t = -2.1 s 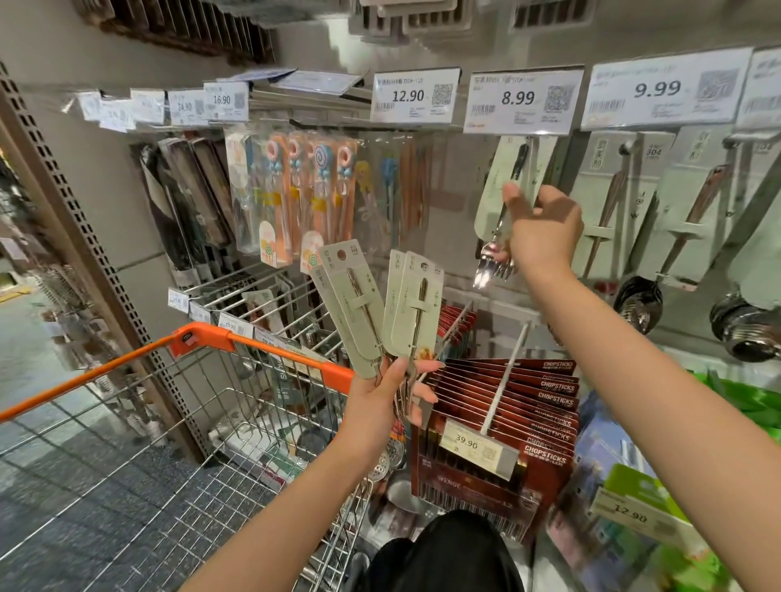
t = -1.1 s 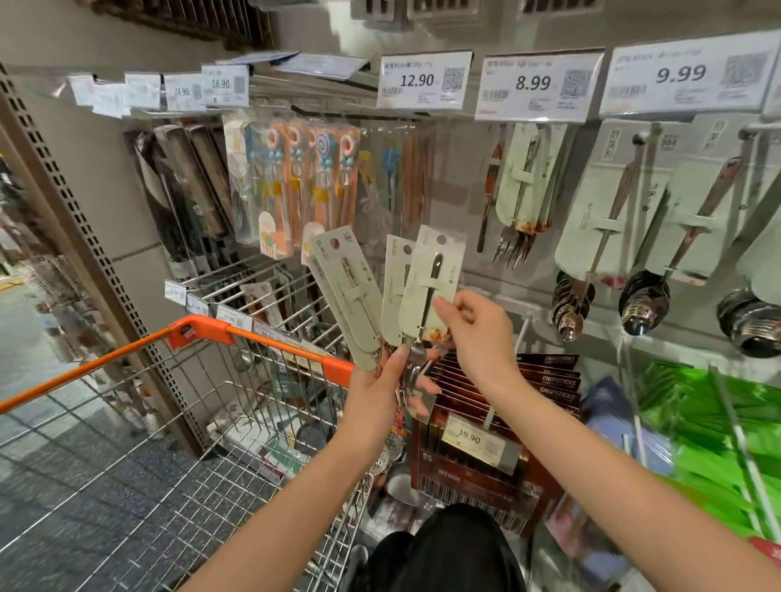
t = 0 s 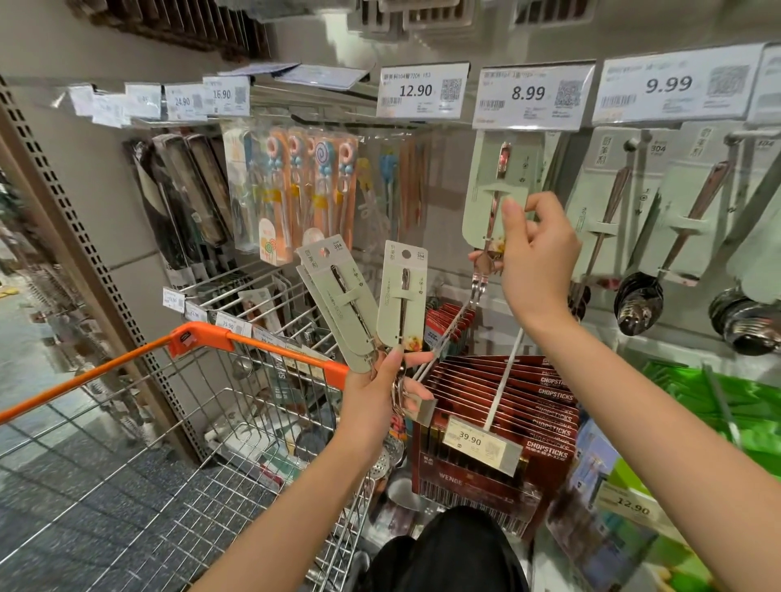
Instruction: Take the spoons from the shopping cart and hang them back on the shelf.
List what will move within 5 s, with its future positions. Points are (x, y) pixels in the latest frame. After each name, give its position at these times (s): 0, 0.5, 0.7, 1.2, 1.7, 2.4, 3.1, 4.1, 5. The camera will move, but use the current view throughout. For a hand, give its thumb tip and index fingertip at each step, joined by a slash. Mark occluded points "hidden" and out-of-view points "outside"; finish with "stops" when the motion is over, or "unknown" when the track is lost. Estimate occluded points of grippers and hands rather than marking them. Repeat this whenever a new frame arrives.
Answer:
fork on pale green card: (497, 195) (516, 195) (513, 194) (520, 193) hidden hidden hidden hidden hidden
fork on pale green card: (403, 299) (401, 300) (398, 300) (411, 301) (489, 183) (514, 196) (521, 190) hidden hidden
fork on pale green card: (345, 299) (343, 298) (340, 299) (354, 296) (396, 297) (405, 296) (409, 297) (519, 201) (516, 191)
fork on pale green card: (326, 311) (325, 310) (321, 313) (333, 311) (360, 313) (364, 316) (367, 316) (392, 321) (406, 319)
left hand: (396, 346)/(414, 345) (396, 347)/(408, 336) (393, 348)/(406, 339) (403, 346)/(406, 328) (395, 346)/(422, 356) (391, 347)/(425, 366) (396, 343)/(428, 395) (392, 354)/(424, 383) (400, 350)/(428, 376)
right hand: (510, 197)/(513, 224) (532, 187)/(530, 206) (519, 215)/(516, 238) (409, 323)/(401, 336) (491, 198)/(504, 232) (520, 210)/(528, 249) (458, 324)/(451, 357) (524, 214)/(537, 253) (424, 323)/(417, 343)

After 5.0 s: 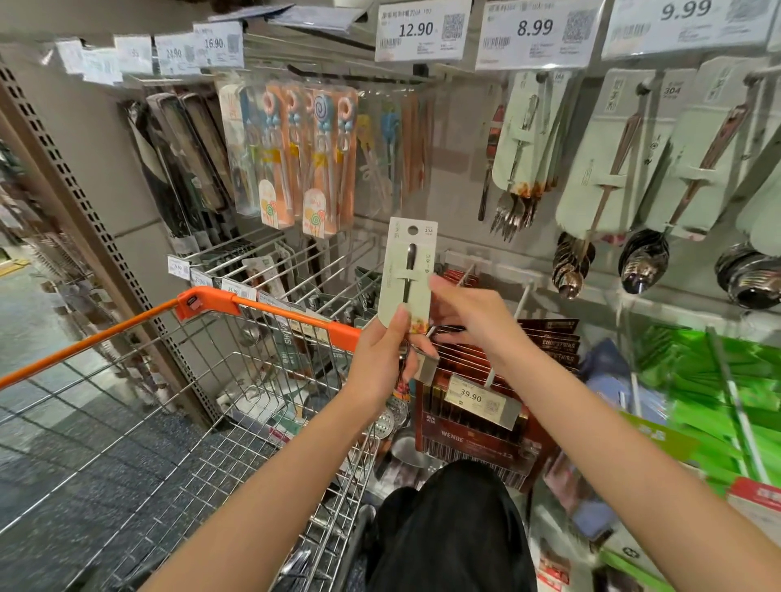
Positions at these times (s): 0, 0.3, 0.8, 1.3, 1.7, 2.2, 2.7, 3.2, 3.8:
fork on pale green card: (408, 277) (423, 266) (507, 141) (520, 142) stops
left hand: (402, 306)/(430, 332) (392, 302)/(438, 335) (408, 323)/(418, 314) (413, 337)/(424, 330) (412, 339)/(423, 331) (326, 307)/(336, 296) (148, 473)/(161, 467) outside (258, 586)/(233, 560)
right hand: (426, 280)/(419, 301) (424, 278)/(421, 303) (517, 136)/(526, 184) (526, 140)/(524, 162) (497, 235)/(496, 242) (380, 281)/(375, 293) (176, 403)/(194, 411) (153, 525)/(168, 520) (201, 500)/(214, 493)

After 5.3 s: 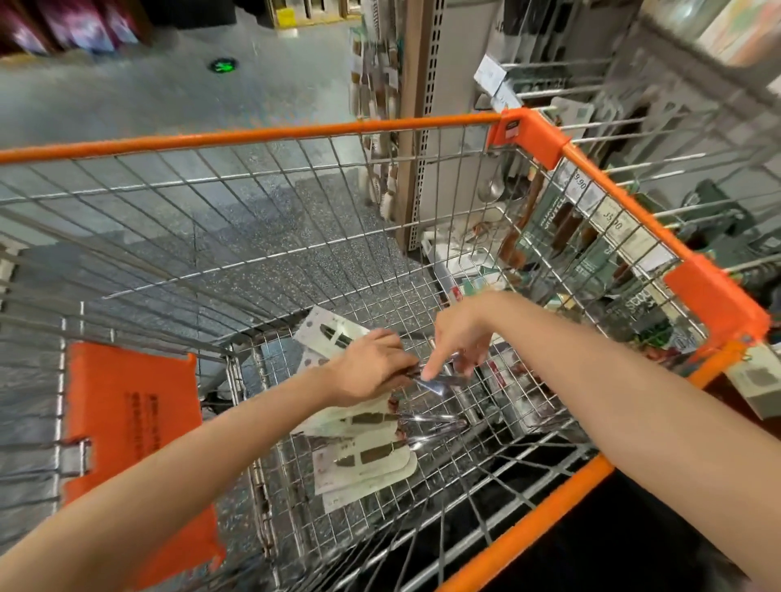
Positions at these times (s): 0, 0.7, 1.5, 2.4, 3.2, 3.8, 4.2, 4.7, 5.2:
table knife on pale card: (348, 339) (354, 288) (592, 146) outside outside hidden hidden outside outside
table knife on pale card: (320, 364) (401, 307) (686, 106) hidden outside outside outside outside outside
table knife on pale card: (344, 415) hidden hidden outside outside outside outside outside outside
left hand: (414, 376)/(411, 370) (422, 309)/(430, 269) (606, 198)/(635, 242) outside outside outside outside outside outside/(774, 268)
right hand: (424, 378)/(448, 363) (436, 312)/(456, 327) (640, 269)/(647, 307) outside outside outside outside outside outside

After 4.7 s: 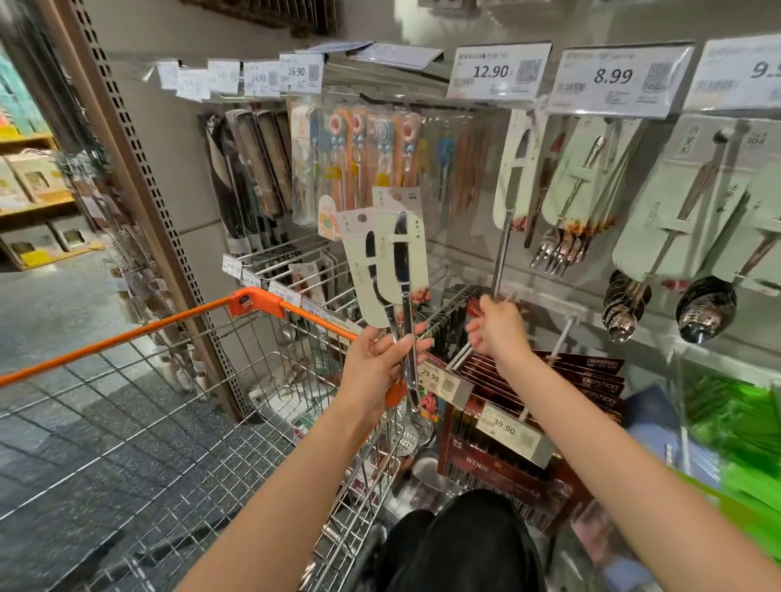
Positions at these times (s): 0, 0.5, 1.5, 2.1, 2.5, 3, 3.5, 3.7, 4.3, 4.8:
table knife on pale card: (402, 248) (392, 250) (443, 210) (493, 184) (513, 173) (515, 168) (515, 168) (515, 168) hidden hidden
table knife on pale card: (369, 270) (365, 267) (368, 261) (368, 261) (367, 261) (362, 267) (465, 174) (476, 170) (516, 163) (509, 174)
left hand: (409, 341)/(404, 329) (406, 337)/(394, 329) (399, 331)/(399, 322) (400, 330)/(397, 322) (399, 331)/(401, 317) (390, 319)/(400, 327) (361, 316)/(386, 311) (359, 316)/(385, 311) (355, 318)/(382, 314) (356, 343)/(364, 338)
right hand: (482, 296)/(479, 303) (395, 353)/(407, 371) (462, 324)/(459, 339) (473, 296)/(463, 309) (482, 287)/(476, 293) (391, 365)/(393, 382) (468, 297)/(453, 315) (478, 292)/(459, 309) (492, 264)/(472, 273) (422, 315)/(417, 315)

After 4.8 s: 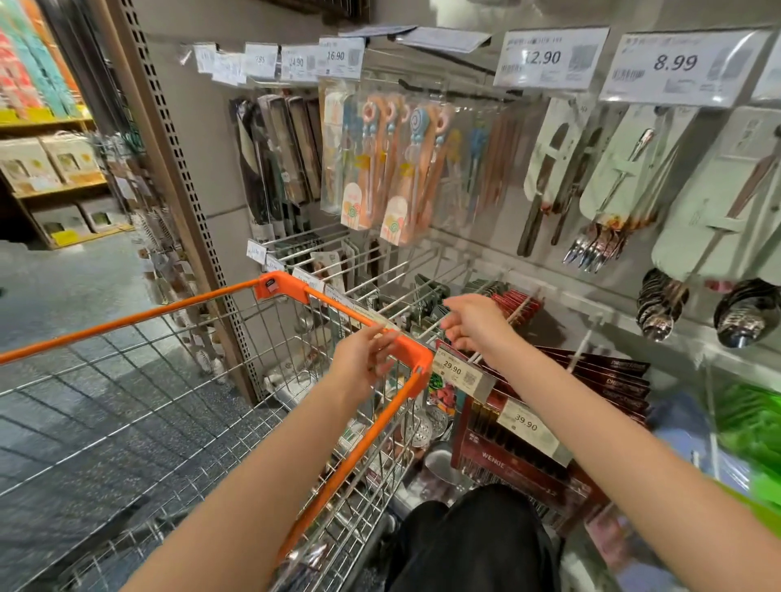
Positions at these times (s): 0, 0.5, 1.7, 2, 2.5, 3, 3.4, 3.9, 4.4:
table knife on pale card: hidden outside outside outside outside outside (185, 558) (172, 473) (194, 366)
table knife on pale card: hidden outside outside outside outside outside (188, 575) (175, 487) (193, 373)
table knife on pale card: hidden outside outside outside outside outside outside (187, 502) (194, 381)
left hand: (382, 331)/(389, 327) (271, 410)/(283, 408) outside/(230, 555) outside/(232, 575) outside outside outside/(195, 555) (168, 528)/(175, 460) (249, 380)/(278, 398)
right hand: (449, 306)/(443, 306) (274, 350)/(270, 359) (261, 463)/(258, 470) (258, 463)/(257, 468) (257, 464)/(253, 468) (258, 475)/(260, 476) (253, 526)/(256, 494) (252, 470)/(264, 470) (260, 329)/(270, 379)

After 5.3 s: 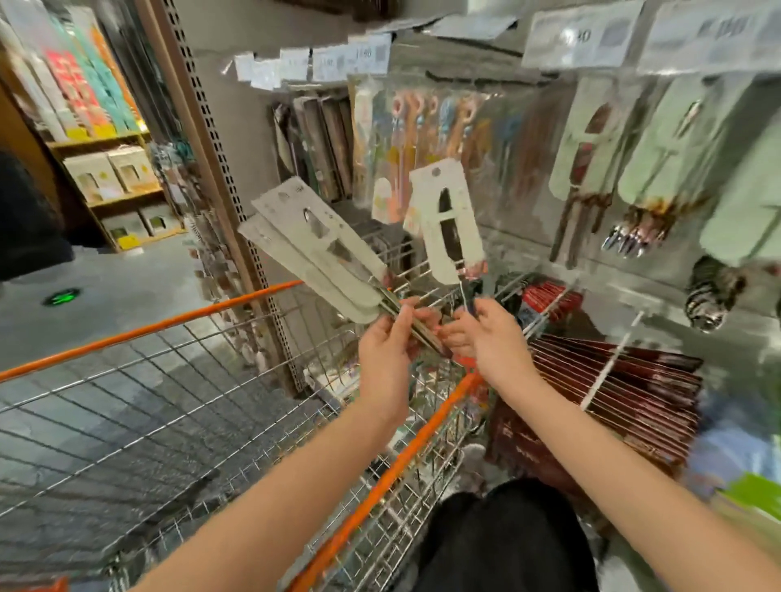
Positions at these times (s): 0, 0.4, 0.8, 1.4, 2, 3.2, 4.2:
table knife on pale card: (448, 225) (570, 178) (582, 143) (586, 149) (586, 141) hidden hidden
table knife on pale card: (330, 243) (456, 245) (475, 252) (466, 245) (460, 245) (571, 170) (575, 141)
table knife on pale card: (305, 269) (427, 261) (453, 267) (438, 259) (430, 259) (435, 249) (432, 253)
left hand: (410, 306)/(422, 301) (474, 304)/(493, 302) (479, 309)/(512, 317) (472, 303)/(497, 311) (478, 303)/(498, 306) (471, 297)/(494, 295) (481, 298)/(501, 295)
right hand: (456, 310)/(451, 314) (561, 291)/(547, 291) (572, 258)/(558, 258) (566, 251)/(554, 253) (519, 329)/(507, 349) (571, 293)/(556, 310) (496, 327)/(487, 361)

